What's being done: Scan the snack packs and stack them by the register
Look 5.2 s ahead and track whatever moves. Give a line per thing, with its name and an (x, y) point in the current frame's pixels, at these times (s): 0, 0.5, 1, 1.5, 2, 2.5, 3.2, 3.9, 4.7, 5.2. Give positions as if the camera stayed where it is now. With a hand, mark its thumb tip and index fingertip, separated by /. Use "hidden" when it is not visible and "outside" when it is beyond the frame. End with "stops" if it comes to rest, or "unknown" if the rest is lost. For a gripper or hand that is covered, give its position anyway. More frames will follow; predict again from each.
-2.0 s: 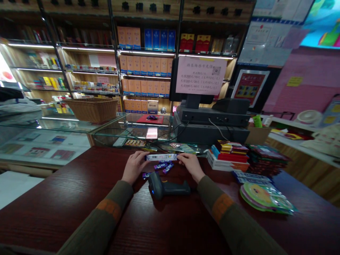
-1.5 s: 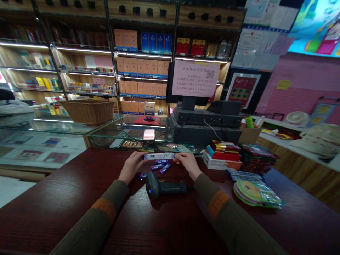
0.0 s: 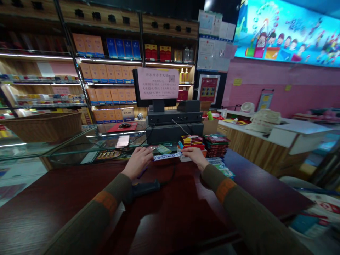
long blue-and-white snack pack: (167, 156) (188, 155) (203, 156) (210, 158) (211, 159) (211, 159) (210, 159) stops
left hand: (153, 159)/(152, 161) (174, 157)/(173, 159) (189, 158)/(189, 159) (197, 160)/(196, 161) (200, 163)/(199, 163) (200, 163)/(199, 164) (197, 162)/(198, 162) (185, 161)/(186, 160) (148, 154)/(148, 154) (126, 162)/(127, 163)
right hand: (182, 154)/(181, 152) (202, 153)/(200, 151) (216, 155)/(214, 153) (223, 158)/(222, 156) (225, 161)/(222, 159) (224, 161)/(222, 159) (224, 160)/(222, 158) (214, 157)/(211, 156) (181, 162)/(177, 160) (162, 167)/(157, 165)

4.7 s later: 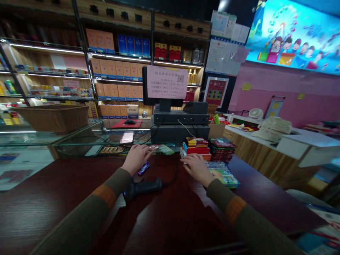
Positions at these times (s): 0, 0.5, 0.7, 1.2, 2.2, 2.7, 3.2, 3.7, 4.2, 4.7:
small purple candy pack: (141, 163) (141, 163) (141, 163) (141, 163) (141, 160) (137, 156) (139, 157) (133, 158) (126, 156) (124, 156)
black handheld barcode scanner: (139, 188) (139, 188) (139, 188) (139, 188) (139, 188) (139, 188) (139, 188) (139, 188) (136, 187) (138, 175)
left hand: (152, 152)/(152, 153) (130, 158)/(130, 159) (129, 162)/(130, 161) (131, 163)/(132, 163) (131, 164)/(135, 159) (129, 158)/(131, 154) (131, 160)/(135, 155) (124, 159)/(128, 156) (116, 158)/(119, 156) (114, 158)/(117, 156)
right hand: (185, 164)/(180, 161) (165, 167)/(159, 164) (160, 167)/(155, 165) (150, 165)/(146, 163) (147, 160)/(143, 158) (146, 159)/(142, 155) (147, 159)/(145, 156) (143, 174)/(140, 167) (141, 194)/(136, 182) (145, 182)/(142, 171)

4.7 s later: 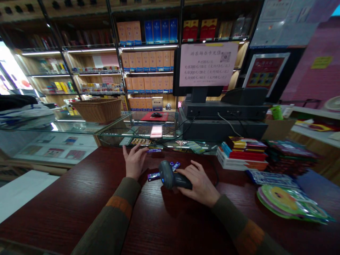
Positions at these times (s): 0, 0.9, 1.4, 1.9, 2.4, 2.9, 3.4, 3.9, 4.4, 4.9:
small purple candy pack: (155, 151) (156, 151) (161, 152) (165, 154) (164, 154) (166, 152) (178, 152) (208, 158) (231, 166) (234, 173)
black handheld barcode scanner: (174, 178) (170, 188) stops
left hand: (146, 152)/(148, 151) (147, 153)/(149, 151) (152, 154)/(154, 153) (156, 156)/(159, 154) (156, 155)/(157, 154) (157, 154)/(159, 152) (168, 160)/(173, 153) (199, 172)/(203, 174) (218, 178)/(226, 182) (226, 185)/(231, 189)
right hand: (180, 186)/(175, 172) (174, 201)/(168, 179) (178, 165)/(176, 158) (172, 158)/(170, 152) (171, 159)/(170, 152) (173, 160)/(173, 151) (181, 166)/(182, 148) (216, 172)/(216, 152) (247, 182)/(241, 159) (248, 183)/(239, 165)

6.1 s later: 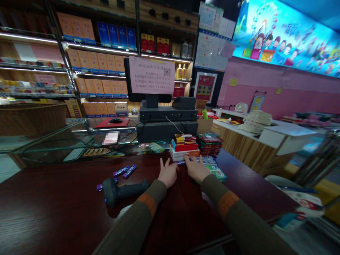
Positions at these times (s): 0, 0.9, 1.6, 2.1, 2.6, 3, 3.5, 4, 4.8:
small purple candy pack: (121, 171) (121, 171) (121, 171) (121, 171) (121, 171) (120, 170) (120, 170) (118, 168) (115, 163)
left hand: (173, 172)/(178, 173) (157, 163)/(161, 161) (121, 159)/(124, 158) (108, 167)/(112, 167) (112, 173)/(114, 170) (113, 174)/(115, 170) (111, 175)/(114, 169) (109, 171)/(111, 166) (106, 165)/(106, 164)
right hand: (191, 166)/(185, 154) (175, 166)/(170, 155) (150, 167)/(146, 157) (139, 168)/(133, 159) (134, 169)/(127, 162) (134, 169)/(126, 162) (131, 170)/(125, 162) (129, 170)/(123, 162) (128, 166)/(123, 158)

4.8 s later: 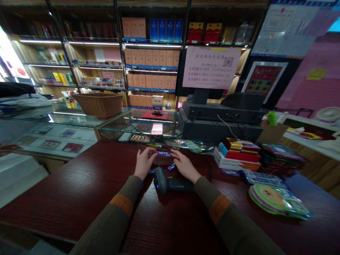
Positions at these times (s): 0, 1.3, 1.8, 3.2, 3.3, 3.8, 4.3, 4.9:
small purple candy pack: (164, 154) (162, 151) (160, 153) (149, 159) (149, 158) (148, 155) stops
black handheld barcode scanner: (170, 183) (170, 183) (170, 183) (167, 189) (167, 189) (173, 180) (171, 177) (165, 178)
left hand: (157, 154)/(156, 152) (155, 154)/(156, 153) (152, 154)/(153, 153) (141, 160)/(142, 159) (140, 160)/(142, 159) (139, 158)/(141, 157) stops
right hand: (175, 160)/(169, 150) (170, 157)/(168, 147) (173, 160)/(169, 151) (177, 192)/(172, 179) (178, 191)/(173, 180) (180, 185)/(179, 178) (178, 183)/(173, 167) (172, 186)/(168, 171)

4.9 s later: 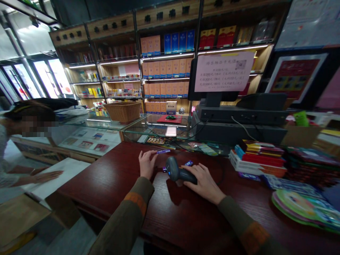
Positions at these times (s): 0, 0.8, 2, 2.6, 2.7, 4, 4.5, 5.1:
small purple candy pack: (163, 152) (163, 151) (168, 153) (169, 153) (169, 152) (233, 164) (254, 176) (254, 177)
left hand: (156, 154)/(157, 153) (156, 154)/(157, 153) (160, 155)/(160, 154) (161, 155)/(162, 153) (161, 155)/(162, 152) (220, 164)/(223, 162) (242, 179)/(245, 177) (244, 181)/(242, 175)
right hand: (186, 181)/(182, 168) (185, 183)/(181, 168) (181, 159)/(177, 152) (176, 157)/(172, 151) (176, 157)/(172, 151) unknown

